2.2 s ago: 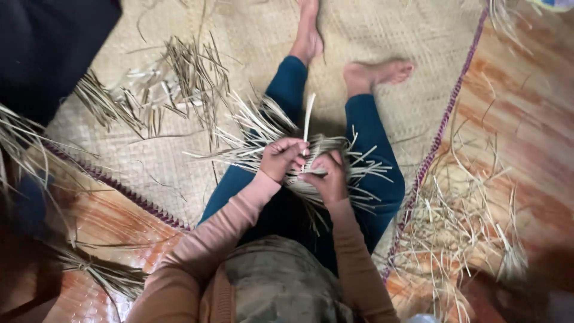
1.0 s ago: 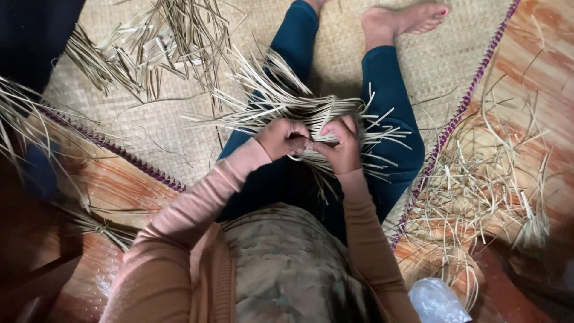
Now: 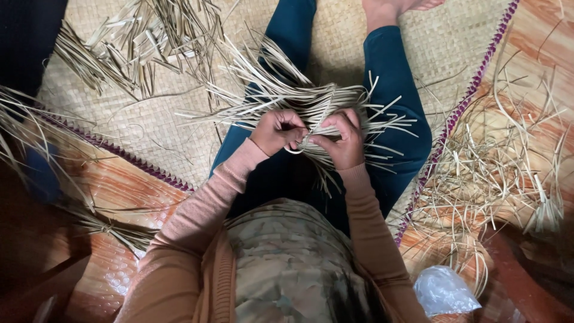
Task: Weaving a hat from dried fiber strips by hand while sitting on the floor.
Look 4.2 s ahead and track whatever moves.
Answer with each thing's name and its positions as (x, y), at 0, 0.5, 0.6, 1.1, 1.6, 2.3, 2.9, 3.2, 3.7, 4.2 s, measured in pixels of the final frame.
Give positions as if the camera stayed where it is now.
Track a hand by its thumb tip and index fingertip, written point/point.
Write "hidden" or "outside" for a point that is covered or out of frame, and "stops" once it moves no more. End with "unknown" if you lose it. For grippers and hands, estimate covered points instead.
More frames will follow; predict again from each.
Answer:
left hand: (302, 133)/(303, 132) (307, 134)/(306, 134) (308, 133)/(306, 133) (309, 133)/(309, 132) (313, 130)/(312, 127) (306, 134)/(305, 133) stops
right hand: (306, 138)/(324, 128) (309, 136)/(324, 127) (309, 136)/(324, 127) (310, 136)/(325, 128) (311, 134)/(326, 127) (323, 125)/(325, 125) (321, 128)/(325, 128) (318, 128)/(324, 131) (316, 132)/(326, 131) (315, 134)/(323, 132)

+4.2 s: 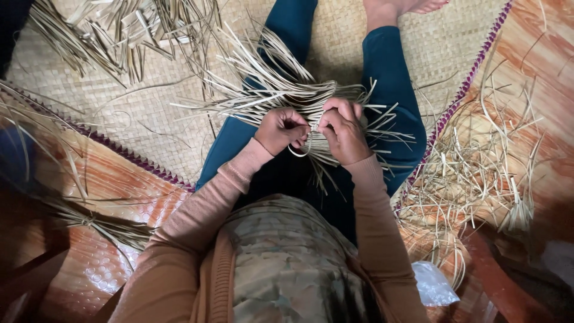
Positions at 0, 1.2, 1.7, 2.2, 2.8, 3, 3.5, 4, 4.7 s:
left hand: (306, 130)/(305, 128) (306, 130)/(309, 127) (318, 130)/(313, 126) (304, 130)/(303, 126) (315, 128)/(313, 123) (312, 128)/(310, 121) (315, 123)/(312, 117) (304, 119)/(309, 113) (314, 130)/(307, 118)
right hand: (314, 129)/(323, 128) (315, 128)/(324, 127) (315, 126)/(324, 124) (318, 126)/(326, 126) (315, 129)/(326, 130) (321, 124)/(329, 126) (323, 119)/(333, 121) (317, 128)/(329, 131) (357, 123)/(371, 129)

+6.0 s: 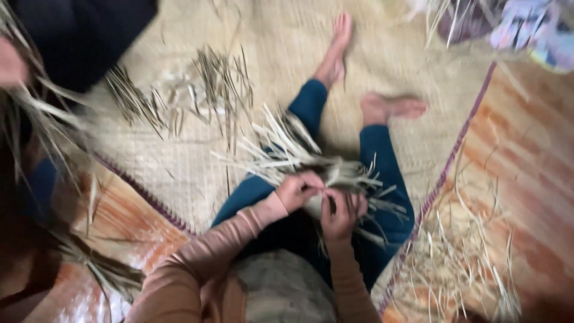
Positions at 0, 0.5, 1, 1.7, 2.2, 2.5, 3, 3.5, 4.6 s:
left hand: (321, 192)/(321, 189) (324, 195)/(337, 186) (316, 208)/(310, 193) (321, 200)/(315, 194) (323, 202)/(319, 193) (325, 198)/(318, 194) (322, 199)/(316, 193) (323, 197)/(320, 194) (322, 193)/(319, 195)
right hand: (320, 192)/(324, 190) (323, 201)/(325, 198) (343, 199)/(345, 198) (356, 207)/(365, 207) (341, 194)/(342, 195) (339, 192)/(344, 196) (330, 200)/(332, 202) (337, 196)/(341, 196) (332, 194)/(338, 196)

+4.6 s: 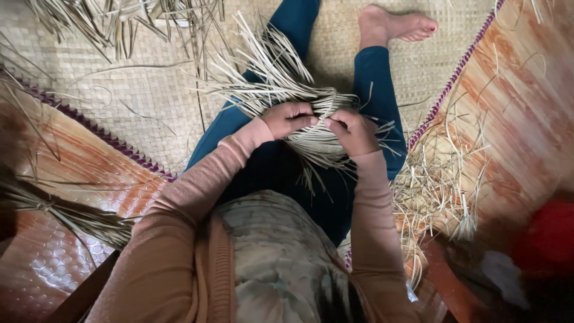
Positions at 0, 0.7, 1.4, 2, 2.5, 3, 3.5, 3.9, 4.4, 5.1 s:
partly woven fiber hat: (321, 122) (319, 122) (321, 121) (323, 121) (326, 121) (317, 118) (318, 122) (323, 123) (310, 118) (306, 123)
left hand: (313, 123)/(310, 126) (304, 137)/(303, 129) (313, 129)/(308, 127) (316, 128)/(308, 126) (313, 125)/(309, 126) (303, 113)/(295, 111) (344, 147)/(350, 106) (325, 97)/(323, 86) (297, 84)/(279, 88) (298, 114)/(303, 109)
right hand: (324, 124)/(331, 125) (319, 136)/(326, 134) (325, 135)/(334, 134) (330, 129)/(332, 122) (427, 133)/(434, 121) (293, 137)/(340, 100) (308, 126)/(334, 103) (337, 123)/(372, 94) (297, 118)/(333, 90) (318, 104)/(318, 95)

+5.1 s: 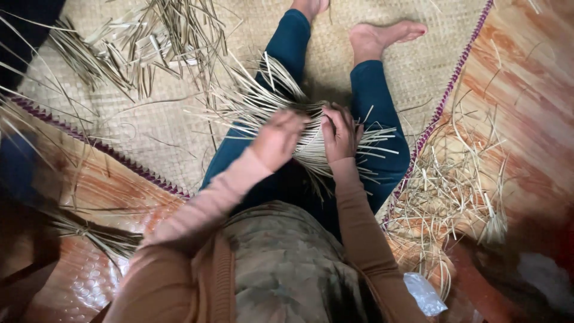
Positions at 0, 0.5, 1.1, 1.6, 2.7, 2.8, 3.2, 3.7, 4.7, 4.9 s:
partly woven fiber hat: (311, 136) (319, 138) (317, 134) (305, 131) (303, 123) (303, 125) (310, 128) stops
left hand: (302, 128)/(307, 123) (321, 123)/(316, 118) (315, 107)/(315, 108) (298, 113)/(307, 105) (225, 68)/(242, 47) (327, 144)/(341, 116) (347, 153)/(334, 110) (295, 110)/(284, 108) (293, 157)/(288, 137) (289, 154)/(290, 144)
right hand: (322, 118)/(321, 111) (330, 119)/(328, 103) (330, 119)/(330, 102) (306, 127)/(317, 99) (285, 155)/(319, 99) (305, 140)/(316, 108) (318, 139)/(327, 111) (295, 160)/(330, 105) (299, 160)/(333, 108) (301, 158)/(333, 108)

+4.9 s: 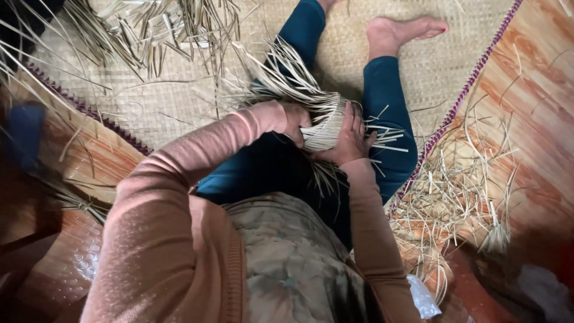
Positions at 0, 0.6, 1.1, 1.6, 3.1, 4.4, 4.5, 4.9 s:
partly woven fiber hat: (323, 125) (320, 121) (329, 148) (329, 132) (357, 149) stops
left hand: (301, 148)/(303, 138) (49, 81)/(53, 66) (365, 164)/(367, 131) (373, 120)/(369, 120) (347, 132)/(351, 110) (355, 140)/(359, 120) stops
right hand: (313, 153)/(350, 104) (320, 163)/(354, 100) (391, 61)/(415, 30) (457, 34)/(418, 29) (378, 125)/(373, 120) (434, 157)/(423, 156) (473, 156)/(472, 153) (363, 134)/(361, 129)

